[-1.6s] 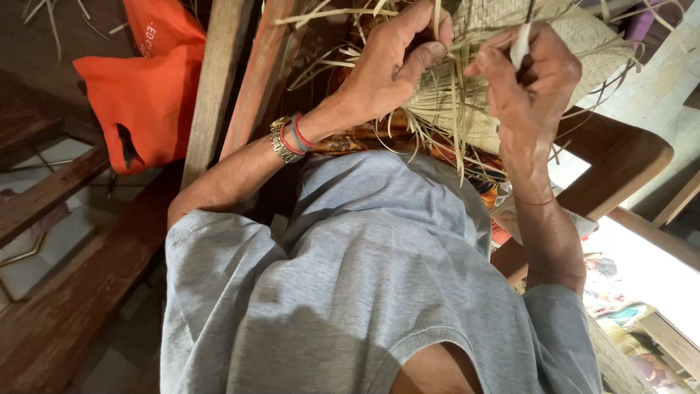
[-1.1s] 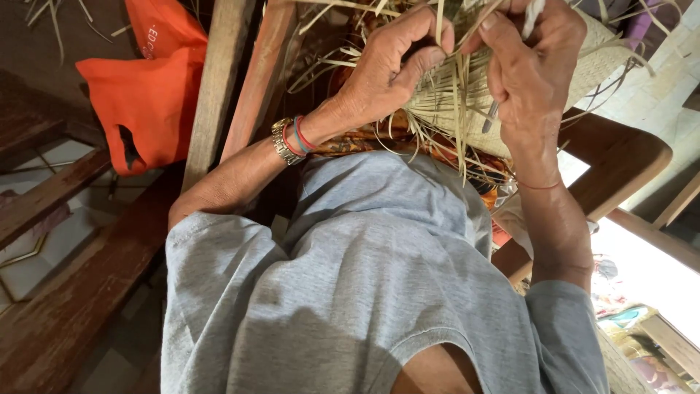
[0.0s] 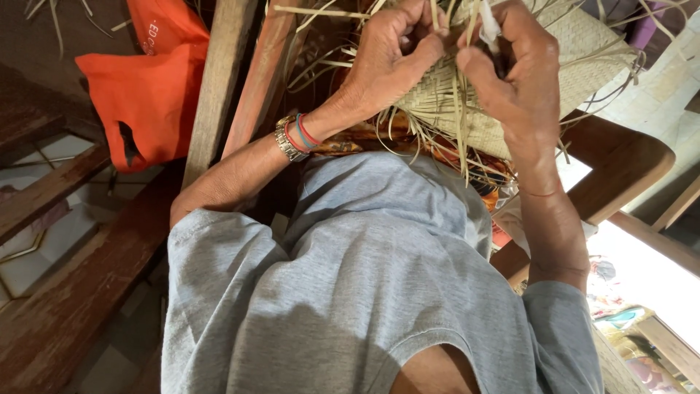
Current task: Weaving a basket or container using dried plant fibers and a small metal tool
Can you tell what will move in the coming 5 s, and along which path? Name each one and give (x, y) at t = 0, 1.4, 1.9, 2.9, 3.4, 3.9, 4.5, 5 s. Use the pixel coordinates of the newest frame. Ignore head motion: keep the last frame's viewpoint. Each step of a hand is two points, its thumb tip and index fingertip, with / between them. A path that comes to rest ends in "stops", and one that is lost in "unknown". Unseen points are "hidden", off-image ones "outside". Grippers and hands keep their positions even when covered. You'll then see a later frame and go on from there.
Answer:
woven straw basket: (476, 98) (484, 81) (475, 83) (476, 86) (492, 76) (506, 69) (488, 68) (485, 70)
thin metal tool with white wrap: (490, 31) (535, 56) (493, 47) (491, 42) (552, 51) (530, 46) (500, 41) (536, 41)
left hand: (440, 37)/(434, 46) (442, 53)/(443, 50) (448, 57)/(454, 46) (432, 51)/(443, 44) (433, 40)/(428, 44) (439, 46)/(440, 23) (438, 46)/(438, 43) (441, 47)/(440, 43)
right hand: (464, 45)/(473, 45) (506, 16)/(503, 13) (480, 29)/(438, 30) (497, 36)/(489, 35) (506, 44)/(538, 44) (672, 25)/outside (540, 3)/(515, 31) (565, 17)/(525, 36)

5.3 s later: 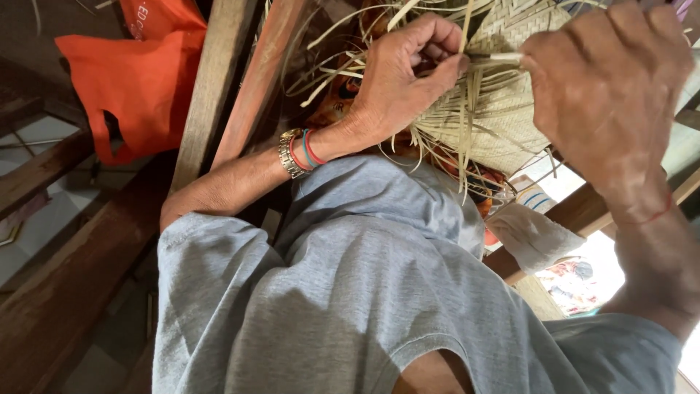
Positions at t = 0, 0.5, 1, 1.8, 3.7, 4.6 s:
woven straw basket: (499, 88) (501, 91) (505, 94) (507, 101) (535, 148) (497, 94)
thin metal tool with white wrap: (520, 59) (551, 54) (555, 56) (552, 59) (545, 52) (545, 52)
left hand: (463, 61)/(459, 59) (457, 42)/(439, 58) (454, 42)/(438, 60) (466, 40)/(446, 63) (416, 125)/(434, 131) (432, 30)/(440, 45)
right hand: (515, 25)/(540, 44) (515, 48)/(513, 48) (513, 47)/(512, 47) (518, 47)/(520, 52) outside (533, 18)/(536, 22)

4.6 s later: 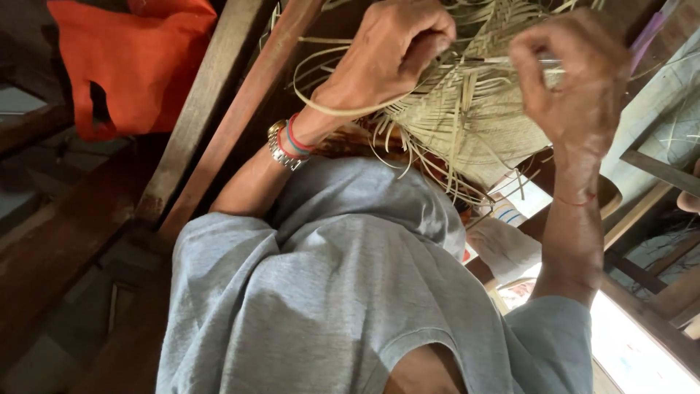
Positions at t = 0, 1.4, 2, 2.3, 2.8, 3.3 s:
thin metal tool with white wrap: (514, 59) (508, 76) (496, 75) (495, 74) (530, 85) (613, 116)
left hand: (437, 35)/(443, 48) (449, 64)/(441, 65) (439, 58)/(438, 69) (445, 57)/(444, 67) (472, 61)/(476, 64) (458, 60)/(465, 56)
right hand: (519, 38)/(520, 44) (494, 80)/(495, 67) (495, 59)/(497, 67) (494, 60)/(496, 67) (496, 66)/(500, 65) (526, 69)/(504, 58)

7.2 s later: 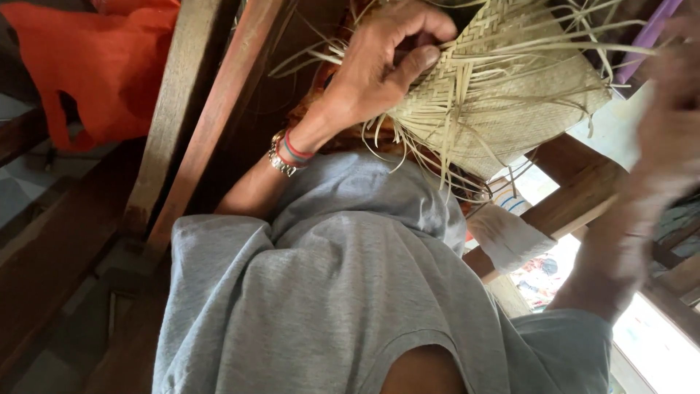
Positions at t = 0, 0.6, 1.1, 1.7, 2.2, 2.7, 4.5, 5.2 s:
woven straw basket: (501, 85) (487, 87) (485, 87) (478, 79) (485, 88) (485, 91) (504, 80) (502, 81)
thin metal tool with white wrap: hidden (583, 85) (538, 104) (556, 114) (542, 112) (556, 113) (456, 214) (545, 71)
left hand: (432, 49)/(447, 39) (447, 65)/(439, 68) (444, 65)/(441, 71) (422, 64)/(428, 71) (418, 71)/(432, 73) (425, 67)/(440, 76) (449, 59)/(456, 56) (451, 60)/(464, 61)
right hand: (679, 62)/(652, 43) (492, 52)/(504, 50) (498, 52)/(510, 65) (476, 90)/(492, 89) (502, 71)/(514, 75) (502, 81)/(513, 87) (445, 216)/(421, 223) (551, 60)/(585, 67)

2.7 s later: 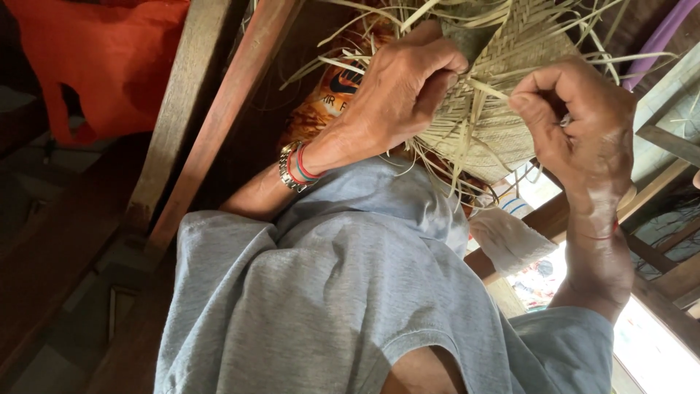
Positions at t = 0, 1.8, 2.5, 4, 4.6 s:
woven straw basket: (497, 96) (517, 86) (514, 88) stops
thin metal tool with white wrap: (567, 120) (463, 220) (555, 77) (546, 90) (552, 110)
left hand: (436, 71)/(452, 81) (461, 64)/(469, 60) (463, 64)/(476, 65) (471, 65)/(484, 62) (472, 65)/(481, 61)
right hand: (513, 86)/(524, 92) (453, 222)/(428, 227) (562, 67)/(596, 74) (535, 61)/(543, 68) (560, 91)/(535, 85)

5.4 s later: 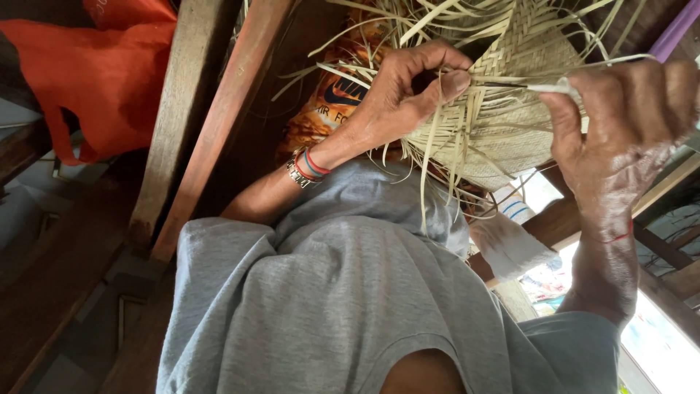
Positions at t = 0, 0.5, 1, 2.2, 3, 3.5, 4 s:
woven straw basket: (503, 101) (504, 102) (504, 101) (499, 99) (498, 98) (500, 100) (492, 111)
thin metal tool with white wrap: (563, 88) (564, 73) (558, 82) (553, 71) (551, 72) (548, 62) (551, 66)
left hand: (465, 77)/(468, 83) (462, 74)/(466, 85) (463, 73)/(469, 82) (455, 70)/(460, 82) (453, 67)/(462, 77) (456, 74)/(466, 86) (440, 80)/(445, 66)
right hand: (539, 92)/(582, 73) (553, 74)/(577, 55) (542, 79)/(569, 68) (529, 76)/(564, 61) (527, 63)/(568, 60) (508, 76)/(537, 56) (516, 71)/(544, 50)

